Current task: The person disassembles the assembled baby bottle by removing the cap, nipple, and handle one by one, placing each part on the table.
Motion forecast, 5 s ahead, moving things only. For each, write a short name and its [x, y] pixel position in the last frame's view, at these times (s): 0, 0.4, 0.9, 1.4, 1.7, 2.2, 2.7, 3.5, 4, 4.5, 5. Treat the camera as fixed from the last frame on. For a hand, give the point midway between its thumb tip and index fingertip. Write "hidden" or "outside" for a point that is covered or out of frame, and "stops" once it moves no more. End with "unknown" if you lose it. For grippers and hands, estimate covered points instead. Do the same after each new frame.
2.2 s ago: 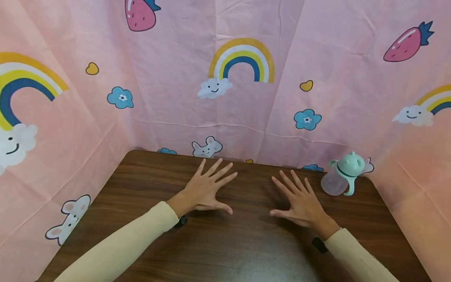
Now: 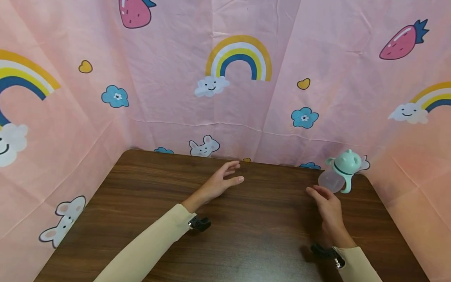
clear baby bottle with mint handles and teal nipple ring: [336, 177] [336, 177] [336, 177] [336, 177] [336, 178] [334, 177] [322, 180] [304, 184] [291, 187] [278, 187] [264, 185]
mint green bottle cap with ears: [349, 161] [349, 161] [349, 161] [349, 161] [349, 162] [347, 162] [333, 164] [313, 169] [298, 171] [286, 170] [271, 168]
left hand: [233, 169] [234, 168] [246, 165] [262, 164] [266, 165] [267, 167] [274, 171] [276, 174] [272, 176] [260, 178] [245, 177]
right hand: [304, 186] [322, 195] [336, 185] [333, 176] [332, 175] [331, 175] [319, 176] [301, 182] [288, 183] [275, 182] [260, 179]

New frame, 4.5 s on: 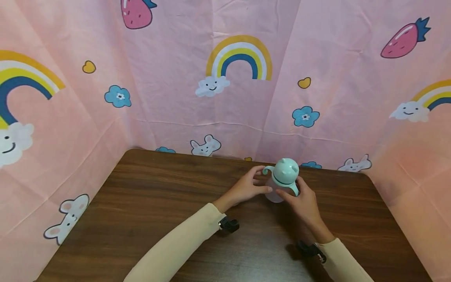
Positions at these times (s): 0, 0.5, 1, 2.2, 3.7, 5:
clear baby bottle with mint handles and teal nipple ring: [279, 186] [265, 184] [252, 181] stops
mint green bottle cap with ears: [286, 169] [272, 167] [257, 164] [253, 166] stops
left hand: [261, 177] [246, 176] [231, 176] [240, 170] [245, 169] [245, 169]
right hand: [276, 181] [261, 178] [248, 177] [251, 166] [244, 162] [244, 160]

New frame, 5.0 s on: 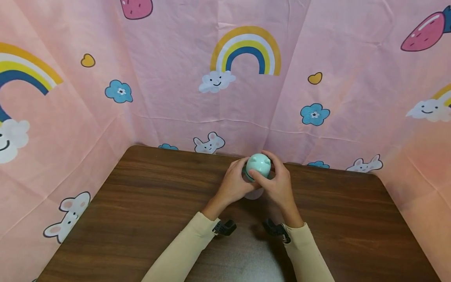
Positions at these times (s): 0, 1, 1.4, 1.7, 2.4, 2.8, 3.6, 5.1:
left hand: [250, 169] [249, 170] [250, 171] [250, 172] [251, 173] [251, 174] [251, 174] [256, 178]

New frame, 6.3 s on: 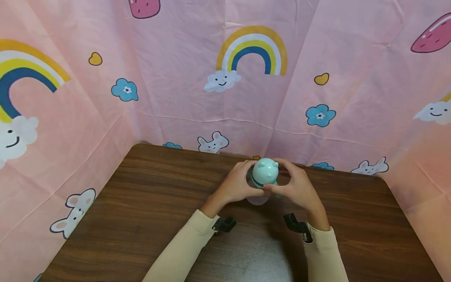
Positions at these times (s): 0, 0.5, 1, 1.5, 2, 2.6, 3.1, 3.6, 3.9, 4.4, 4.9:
mint green bottle cap with ears: [266, 170] [266, 170] [265, 170] [267, 168] [276, 163] [289, 160] [303, 159] [312, 161] [313, 163] [312, 167] [311, 169]
right hand: [260, 173] [260, 173] [260, 172] [261, 170] [271, 166] [284, 163] [297, 162] [305, 164] [306, 166] [307, 169] [306, 171]

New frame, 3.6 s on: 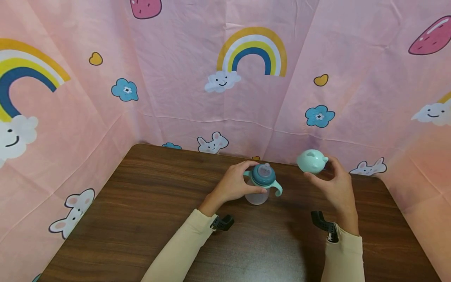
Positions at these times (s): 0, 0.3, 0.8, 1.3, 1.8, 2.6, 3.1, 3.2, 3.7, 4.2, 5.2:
mint green bottle cap with ears: [311, 161] [312, 163] [311, 167] [310, 170] [309, 173] [308, 177] [307, 179] stops
right hand: [305, 164] [306, 166] [306, 169] [306, 172] [305, 175] [303, 178] [303, 181] stops

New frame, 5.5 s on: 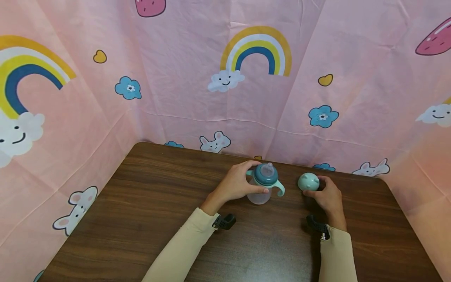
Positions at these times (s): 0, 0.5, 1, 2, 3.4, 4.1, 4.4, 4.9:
right hand: [304, 184] [304, 184] [304, 184] [305, 182] [261, 173] [256, 174] stops

